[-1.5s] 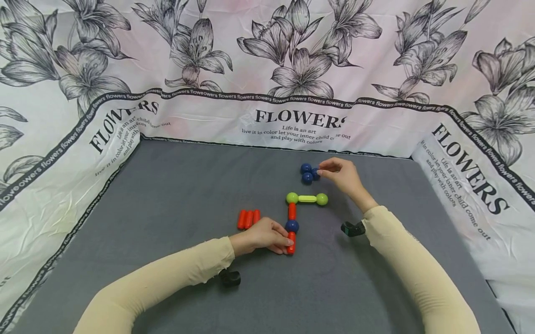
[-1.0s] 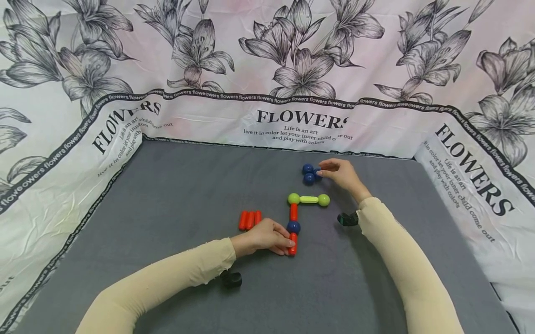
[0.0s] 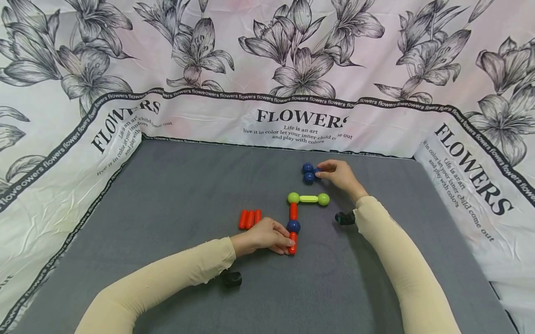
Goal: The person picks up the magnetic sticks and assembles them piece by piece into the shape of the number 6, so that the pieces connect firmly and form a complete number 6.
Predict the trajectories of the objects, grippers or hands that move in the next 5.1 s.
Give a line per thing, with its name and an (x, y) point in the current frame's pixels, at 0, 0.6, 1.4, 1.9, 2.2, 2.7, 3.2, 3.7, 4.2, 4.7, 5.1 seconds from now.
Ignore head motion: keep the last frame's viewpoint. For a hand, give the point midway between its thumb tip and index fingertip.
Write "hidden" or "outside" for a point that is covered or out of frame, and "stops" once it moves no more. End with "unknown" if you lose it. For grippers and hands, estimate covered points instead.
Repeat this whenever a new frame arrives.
blue magnetic ball: (318, 173) (320, 173) (317, 185) (307, 225) (305, 239) (301, 251) (298, 256) (295, 262) stops

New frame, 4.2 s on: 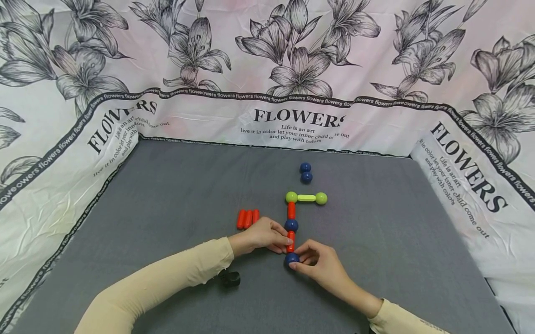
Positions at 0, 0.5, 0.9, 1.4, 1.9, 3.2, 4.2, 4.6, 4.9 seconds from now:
red magnetic stick: (255, 217) (255, 217) (255, 217) (255, 217) (255, 217) (255, 219) (256, 219) (259, 216) (265, 210)
left hand: (296, 241) (296, 241) (295, 240) (291, 238) (287, 253) (293, 258) (294, 257) unknown
right hand: (295, 258) (295, 258) (295, 258) (296, 258) (296, 225) (259, 217) (260, 219) (264, 216) (266, 212)

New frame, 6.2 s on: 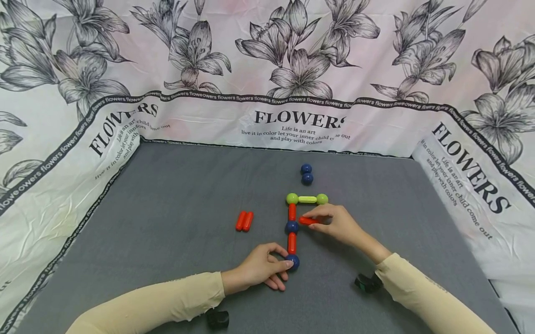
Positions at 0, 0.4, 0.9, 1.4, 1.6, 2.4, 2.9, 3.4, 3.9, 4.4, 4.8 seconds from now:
right hand: (310, 222) (311, 227) (309, 229) (309, 229) (309, 228) (287, 214) (262, 213) (254, 218) stops

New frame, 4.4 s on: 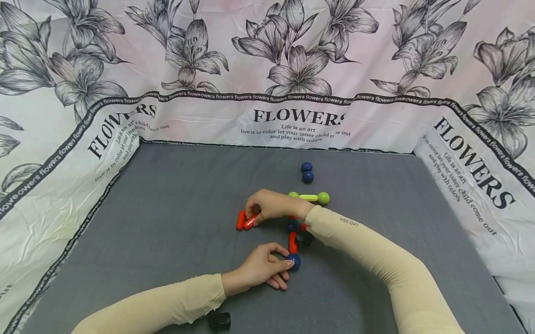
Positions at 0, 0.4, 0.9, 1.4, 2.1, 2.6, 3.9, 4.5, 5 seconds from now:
red magnetic stick: (251, 221) (253, 218) (267, 210) (289, 220) (308, 249) (311, 260) stops
right hand: (255, 222) (255, 220) (267, 213) (289, 221) (308, 250) (310, 260) (309, 264) stops

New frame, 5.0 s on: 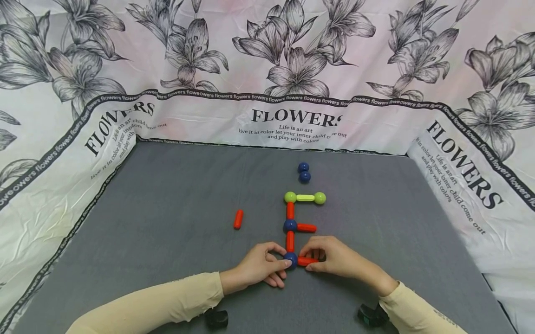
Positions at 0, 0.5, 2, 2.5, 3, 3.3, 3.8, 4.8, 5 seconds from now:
blue magnetic ball: (304, 176) (304, 176) (304, 177) (305, 177) (305, 176) (307, 173) (316, 179) (322, 219) (323, 221)
right hand: (306, 262) (305, 260) (309, 172) (307, 174) (307, 173) (309, 171) (320, 177) (326, 216) (326, 218)

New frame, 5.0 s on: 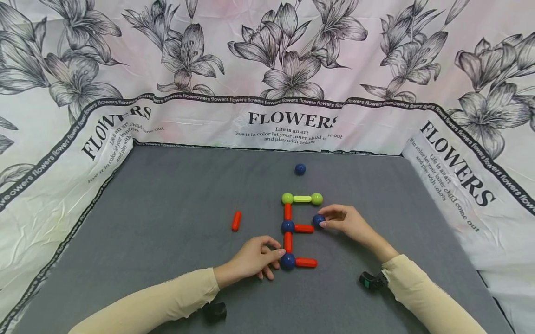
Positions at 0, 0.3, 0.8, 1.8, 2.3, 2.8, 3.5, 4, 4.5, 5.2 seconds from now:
left hand: (289, 249) (292, 229) (311, 223) (313, 227) (313, 226) (313, 226) (308, 233) (294, 250) (291, 255) (291, 256)

